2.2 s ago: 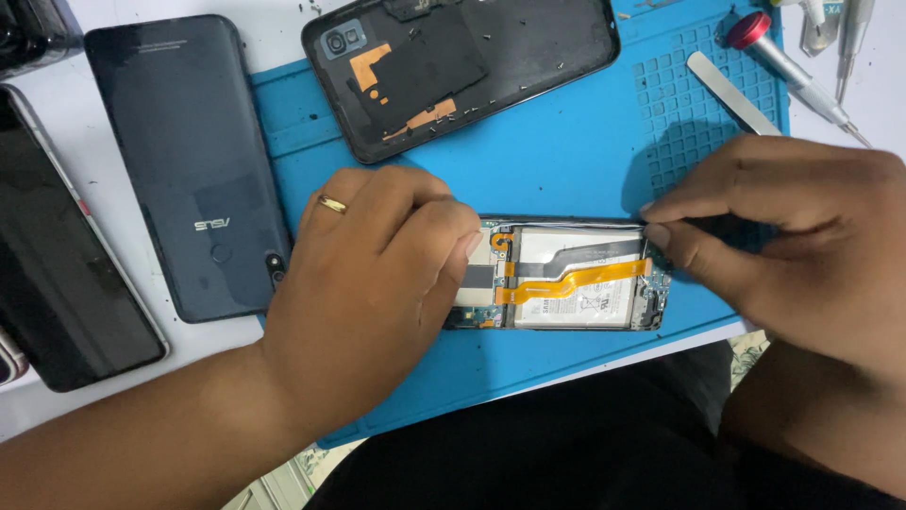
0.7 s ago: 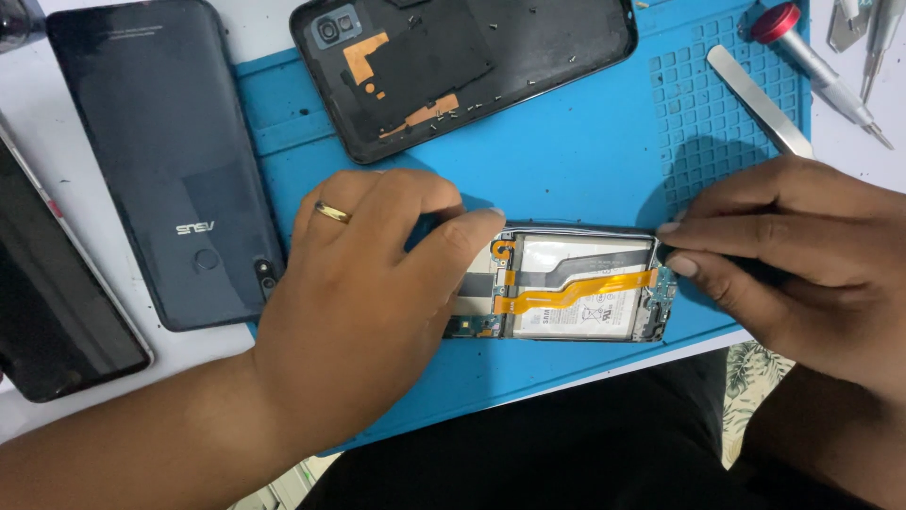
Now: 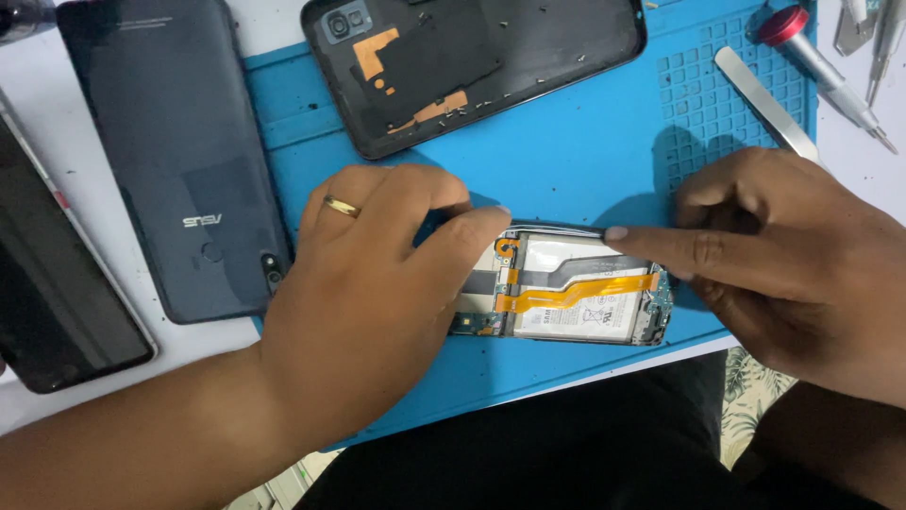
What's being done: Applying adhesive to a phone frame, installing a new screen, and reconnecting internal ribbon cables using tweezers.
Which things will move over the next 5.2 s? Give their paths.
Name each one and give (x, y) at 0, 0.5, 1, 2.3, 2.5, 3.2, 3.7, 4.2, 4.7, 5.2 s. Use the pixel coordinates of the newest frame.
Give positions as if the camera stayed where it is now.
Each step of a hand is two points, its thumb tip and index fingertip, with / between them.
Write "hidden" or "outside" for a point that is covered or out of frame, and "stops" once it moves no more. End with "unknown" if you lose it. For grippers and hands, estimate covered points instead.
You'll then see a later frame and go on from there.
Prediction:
opened phone with exposed battery and ribbon cables: (532, 283) (533, 281) (523, 289) (477, 294) (483, 294) (499, 287) (513, 282) (532, 283) stops
left hand: (453, 255)/(489, 220) (455, 258)/(484, 227) (474, 262)/(473, 242) (403, 257)/(426, 259) (423, 254)/(432, 266) (436, 242)/(446, 257) (466, 242)/(445, 257) (450, 247)/(459, 246) (452, 243)/(468, 243) (466, 243)/(464, 244)
right hand: (688, 276)/(626, 224) (664, 249)/(576, 211) (669, 231)/(537, 218) (504, 268)/(476, 254) (536, 249)/(486, 223) (582, 207)/(538, 196) (625, 168)/(595, 157) (666, 245)/(647, 228) (650, 237)/(633, 223) (608, 248)/(607, 216)

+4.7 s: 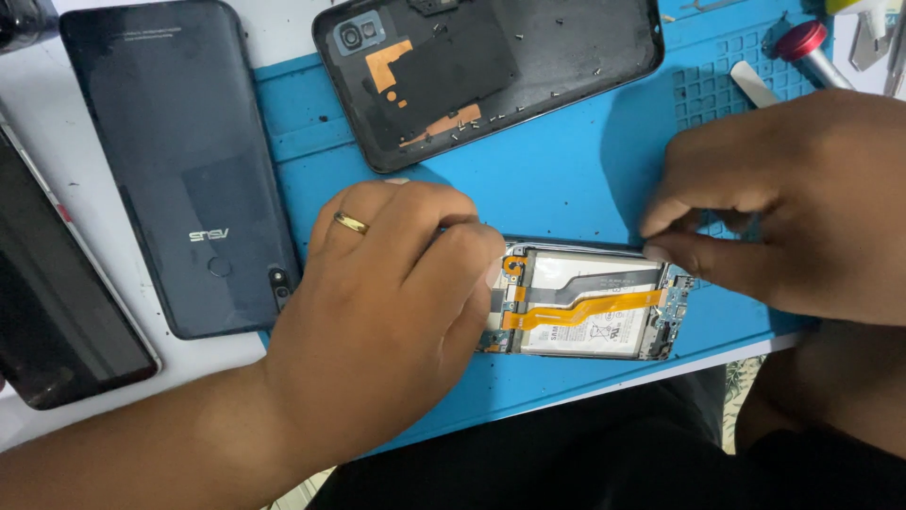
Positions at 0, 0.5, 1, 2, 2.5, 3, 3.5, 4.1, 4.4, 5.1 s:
opened phone with exposed battery and ribbon cables: (542, 297) (540, 300) (538, 301) (533, 303) (536, 304) (558, 315) (552, 313) (559, 317) (560, 318) (534, 322)
left hand: (464, 260)/(481, 260) (478, 259)/(477, 261) (468, 256)/(475, 267) (470, 261)/(474, 278) (483, 277)/(509, 282) (505, 302)/(540, 325) (528, 321)/(545, 342) (533, 341)/(549, 351) (534, 345)/(548, 342) (466, 306)/(469, 309)
right hand: (660, 250)/(643, 236) (617, 261)/(617, 228) (609, 258)/(601, 226) (601, 205)/(564, 204) (651, 309)/(599, 220) (663, 312)/(606, 220) (672, 317)/(654, 216) (679, 324)/(675, 257) (681, 316)/(654, 249) (641, 281)/(504, 228)

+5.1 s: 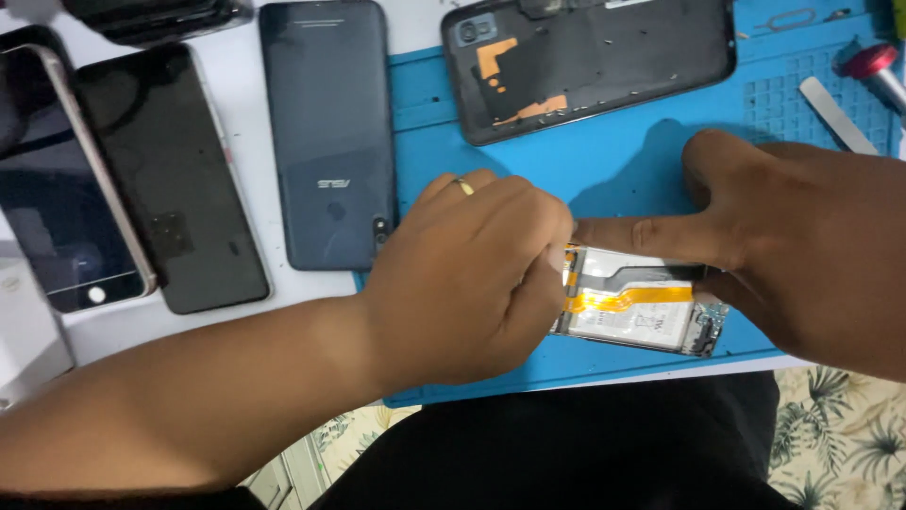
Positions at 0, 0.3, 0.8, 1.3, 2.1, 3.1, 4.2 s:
opened phone with exposed battery and ribbon cables: (592, 292) (590, 287) (604, 264) (609, 259) (638, 261) (629, 268) (619, 272)
left hand: (542, 248)/(542, 256) (524, 254)/(529, 255) (534, 225)/(540, 239) (594, 272)/(620, 203) (626, 271)/(623, 204) (609, 270)/(597, 223) (587, 308)/(590, 232)
right hand: (696, 278)/(567, 214) (706, 294)/(616, 165) (686, 325)/(727, 196) (693, 330)/(730, 180) (716, 333)/(772, 192) (719, 317)/(720, 198) (716, 322)/(688, 208)

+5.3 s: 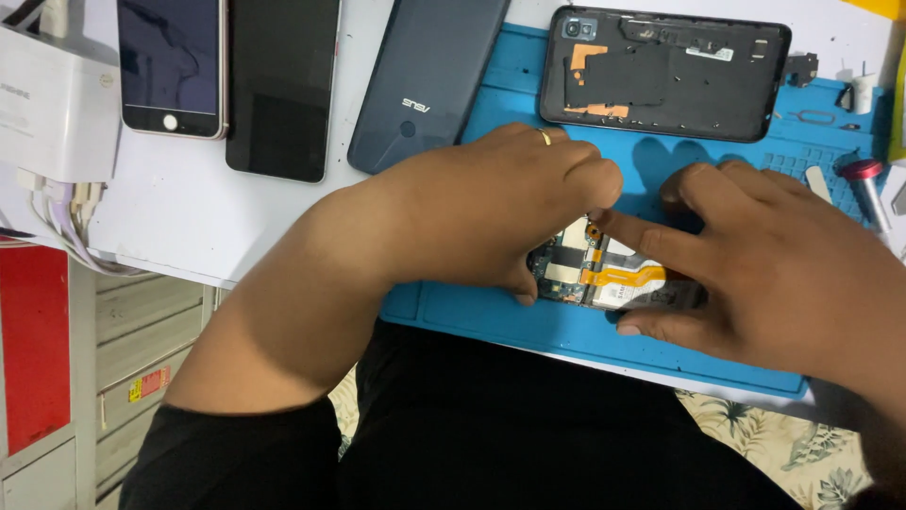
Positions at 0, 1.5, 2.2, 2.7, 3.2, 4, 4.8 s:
opened phone with exposed battery and ribbon cables: (612, 266) (623, 265) (746, 174) (694, 282) (689, 260) (688, 265) (678, 271)
curved metal tweezers: (820, 187) (820, 187) (820, 187) (820, 187) (820, 187) (816, 214) (879, 234)
left hand: (515, 303)/(577, 217) (554, 296)/(582, 197) (705, 187)/(683, 152) (720, 234)/(656, 249) (687, 190)/(671, 208) (686, 201)/(692, 225) (688, 218)/(703, 233)
right hand: (639, 331)/(609, 225) (676, 330)/(686, 219) (792, 235)/(871, 57) (730, 278)/(702, 152) outside (811, 245)/(845, 242) (776, 287)/(852, 262)

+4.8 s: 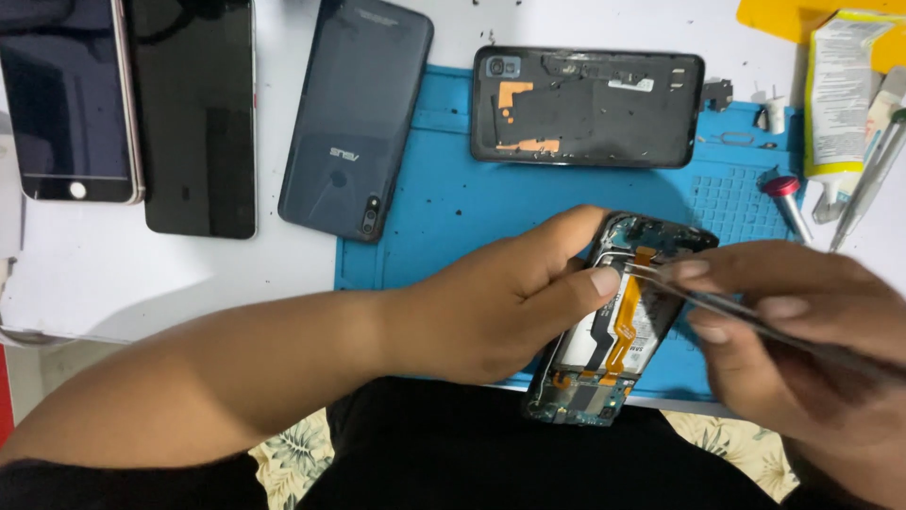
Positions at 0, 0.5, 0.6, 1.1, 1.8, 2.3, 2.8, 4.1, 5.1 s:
curved metal tweezers: (772, 330) (749, 354) (750, 364) (760, 383) (741, 366) (708, 368) (697, 367) (698, 353) (694, 356)
left hand: (617, 275)/(638, 276) (612, 280)/(645, 257) (613, 281)/(639, 268) (616, 277)/(605, 293) (610, 274)/(565, 291) (609, 274)/(588, 297) (605, 276)/(584, 296) (606, 272)/(573, 291) (603, 267)/(567, 291)
right hand: (713, 321)/(774, 303) (682, 342)/(718, 318) (678, 343)/(717, 328) (722, 381)/(677, 268) (689, 378)/(661, 286) (713, 376)/(664, 277) (722, 374)/(667, 280) (668, 381)/(669, 303) (679, 377)/(649, 295)

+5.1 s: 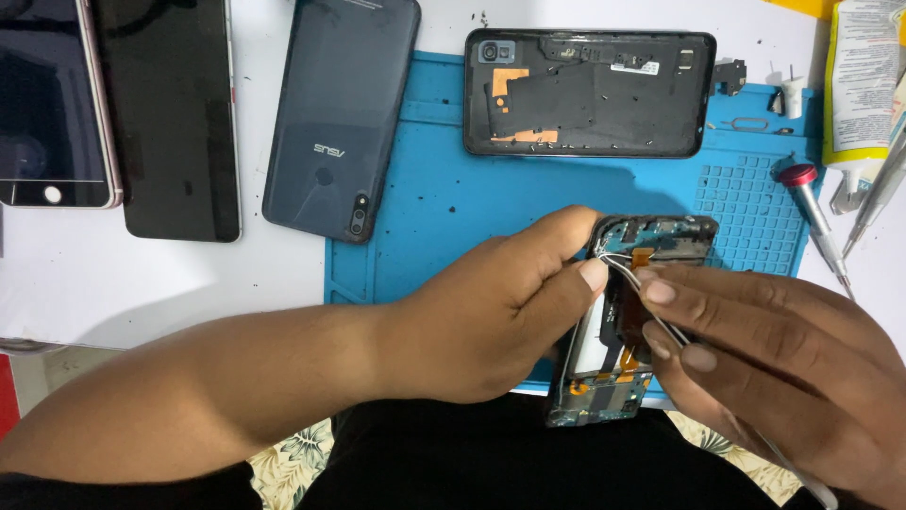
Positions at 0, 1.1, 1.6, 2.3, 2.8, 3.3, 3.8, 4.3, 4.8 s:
opened phone with exposed battery and ribbon cables: (623, 326) (619, 324) (619, 325) (618, 327) (624, 322) (593, 158) (662, 138) (682, 303) (641, 255)
curved metal tweezers: (708, 375) (773, 289) (775, 284) (772, 276) (794, 284) (803, 169) (897, 146) (847, 156) (862, 209)
left hand: (607, 270)/(568, 294) (603, 278)/(610, 287) (605, 279)/(610, 289) (604, 282)/(619, 284) (593, 256)/(606, 274) (484, 136)/(516, 111) (504, 148)/(529, 119) (631, 343)/(629, 364) (627, 275)/(662, 222)
right hand: (688, 382)/(657, 296) (712, 294)/(778, 272) (714, 285)/(782, 277) (705, 285)/(734, 271) (804, 282)/(727, 253) (765, 199)/(724, 189) (806, 181)/(827, 190) (772, 201)/(778, 215) (757, 246)/(731, 192)

